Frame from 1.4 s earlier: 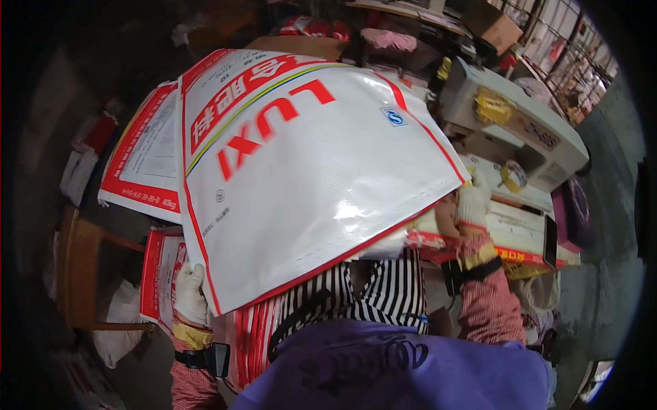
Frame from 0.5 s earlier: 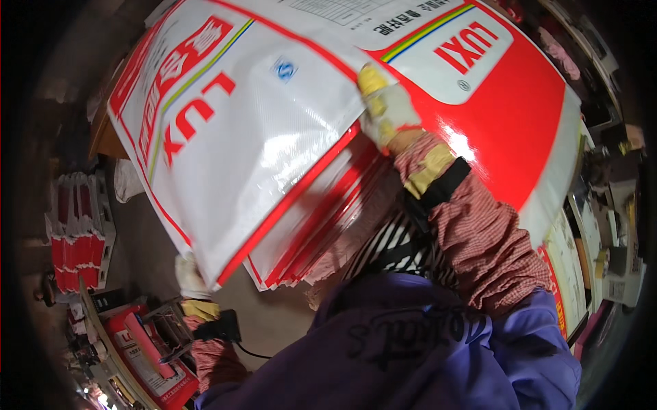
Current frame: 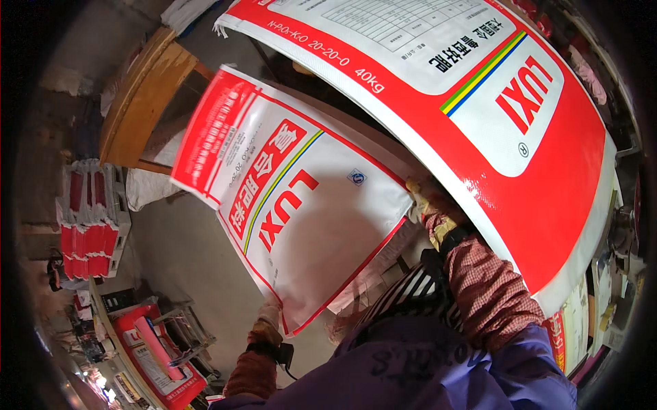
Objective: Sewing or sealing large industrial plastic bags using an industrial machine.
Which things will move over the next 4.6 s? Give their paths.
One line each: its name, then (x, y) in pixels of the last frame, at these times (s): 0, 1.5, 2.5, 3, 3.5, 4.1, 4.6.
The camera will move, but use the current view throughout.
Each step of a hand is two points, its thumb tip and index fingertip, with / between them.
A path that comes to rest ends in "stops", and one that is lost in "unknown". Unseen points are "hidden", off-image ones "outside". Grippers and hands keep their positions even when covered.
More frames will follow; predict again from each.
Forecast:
red and white LUXI plastic bag: (298, 200) (266, 153) stops
red and white LUXI plastic bag: (493, 97) (461, 68) (442, 57) (433, 66) (400, 80) (356, 98) (379, 99)
left hand: (274, 293)/(279, 296) (560, 264)/(573, 258) (575, 247)/(573, 239) (605, 222)/(607, 215) (474, 369)/(474, 357) (601, 190)/(601, 184) unknown
right hand: (440, 208)/(435, 203) (589, 287)/(576, 284) (584, 245)/(575, 238) (538, 300)/(528, 280) (608, 196)/(614, 190) (573, 229)/(569, 196) (546, 232)/(555, 212)

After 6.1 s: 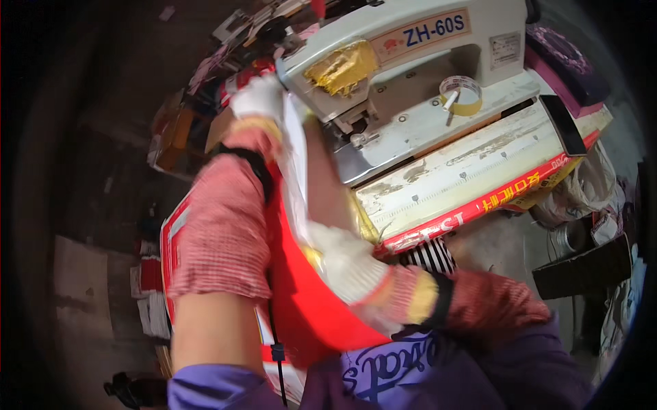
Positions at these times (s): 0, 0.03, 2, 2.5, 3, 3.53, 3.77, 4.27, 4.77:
red and white LUXI plastic bag: (287, 277) (287, 271) (288, 173) (262, 209) (265, 199) (260, 183) (259, 181) (248, 192) (278, 220)
left hand: (263, 85)/(259, 91) (278, 93)/(272, 98) (381, 230)/(405, 195) (325, 346)/(322, 336) (334, 252)/(323, 239) (355, 306)/(344, 302) (302, 291)/(297, 281) (358, 345)/(344, 337) (309, 232)/(310, 228)
right hand: (316, 253)/(314, 236) (319, 260)/(316, 242) (362, 177)/(362, 169) (358, 197)/(360, 197) (354, 200)/(360, 200) (342, 174)/(349, 177) (345, 172)/(351, 178) (339, 187)/(342, 183) (343, 209)/(346, 206)

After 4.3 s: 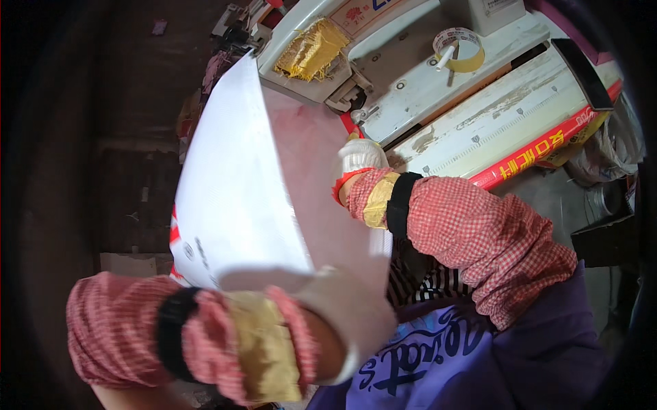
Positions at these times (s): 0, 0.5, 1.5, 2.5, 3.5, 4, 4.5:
red and white LUXI plastic bag: (251, 190) (285, 210) (227, 149) (250, 266) (269, 279) (255, 311) (310, 345)
left hand: (352, 330)/(343, 321) (298, 225)/(300, 220) (313, 134)/(316, 134) (262, 335)/(271, 323) (276, 361)/(286, 350) (339, 375)/(342, 368) (382, 391)/(389, 389)
right hand: (350, 164)/(353, 159) (358, 186)/(360, 182) (333, 173)/(328, 143) (288, 189)/(274, 184) (336, 201)/(340, 221) (246, 242)/(243, 258) (316, 285)/(324, 281)

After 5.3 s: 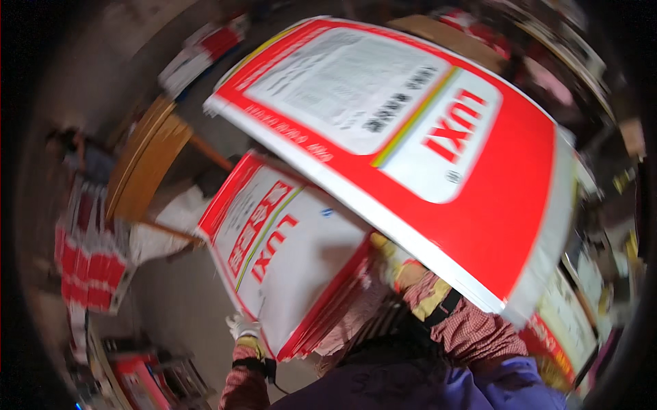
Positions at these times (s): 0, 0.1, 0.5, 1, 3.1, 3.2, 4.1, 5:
red and white LUXI plastic bag: (287, 251) (314, 277) stops
red and white LUXI plastic bag: (421, 133) (421, 133) (421, 133) (424, 119) (367, 172) (365, 172) (463, 169) (425, 150)
left hand: (256, 319)/(241, 316) (258, 303)/(242, 295) (492, 277)/(494, 251) (519, 225)/(517, 211) (567, 190)/(567, 188) (567, 181)/(567, 177) unknown
right hand: (380, 232)/(379, 237) (364, 284)/(362, 280) (548, 296)/(540, 294) (541, 238)/(539, 230) (521, 220)/(524, 168) (519, 220)/(521, 169) (462, 328)/(456, 322) (554, 282)/(555, 265)

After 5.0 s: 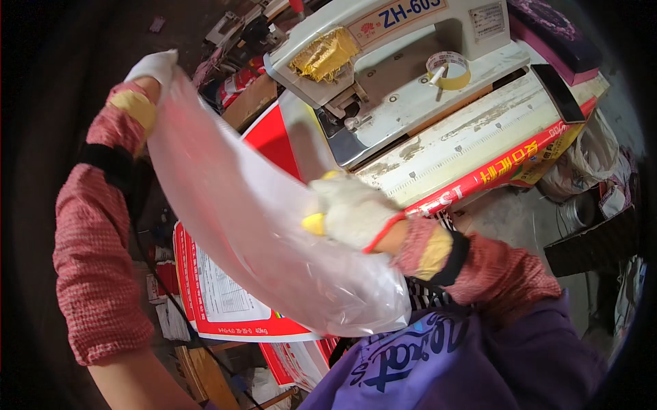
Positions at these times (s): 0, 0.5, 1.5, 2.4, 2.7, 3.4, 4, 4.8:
red and white LUXI plastic bag: (267, 231) (323, 242) (318, 229) (287, 182) (284, 168) (279, 173) (272, 182) (292, 205)
left hand: (174, 64)/(168, 74) (314, 122)/(315, 119) (321, 121)/(326, 116) (354, 235)/(341, 215) (299, 250)/(269, 229) (320, 308)/(319, 300) (343, 304)/(340, 300) (385, 332)/(377, 329)
right hand: (315, 216)/(319, 199) (417, 254)/(412, 240) (430, 241)/(421, 214) (346, 156)/(343, 152) (346, 159)/(350, 156) (374, 202)/(372, 182) (347, 173)/(354, 172) (336, 171)/(343, 169)

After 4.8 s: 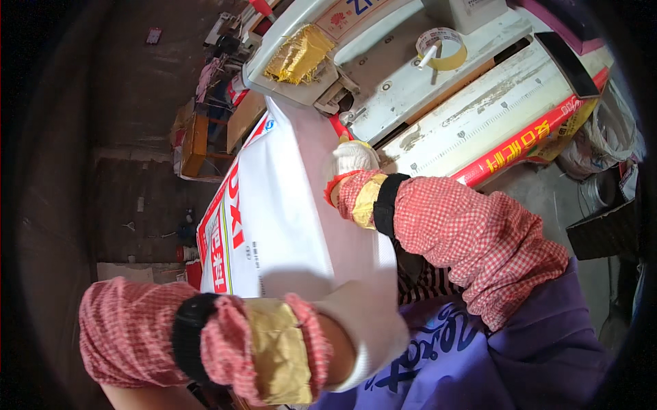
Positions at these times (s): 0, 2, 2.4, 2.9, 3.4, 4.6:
red and white LUXI plastic bag: (282, 215) (229, 268) (266, 272) (274, 372) (305, 355) (271, 340)
left hand: (372, 341)/(367, 337) (228, 326)/(234, 314) (262, 343)/(267, 332) outside/(316, 407) (358, 397)/(363, 392) (303, 284)/(295, 277)
right hand: (331, 169)/(338, 165) (278, 344)/(288, 339) (350, 228)/(336, 232) (279, 301)/(277, 301) (314, 286)/(305, 284) (304, 284)/(305, 282)

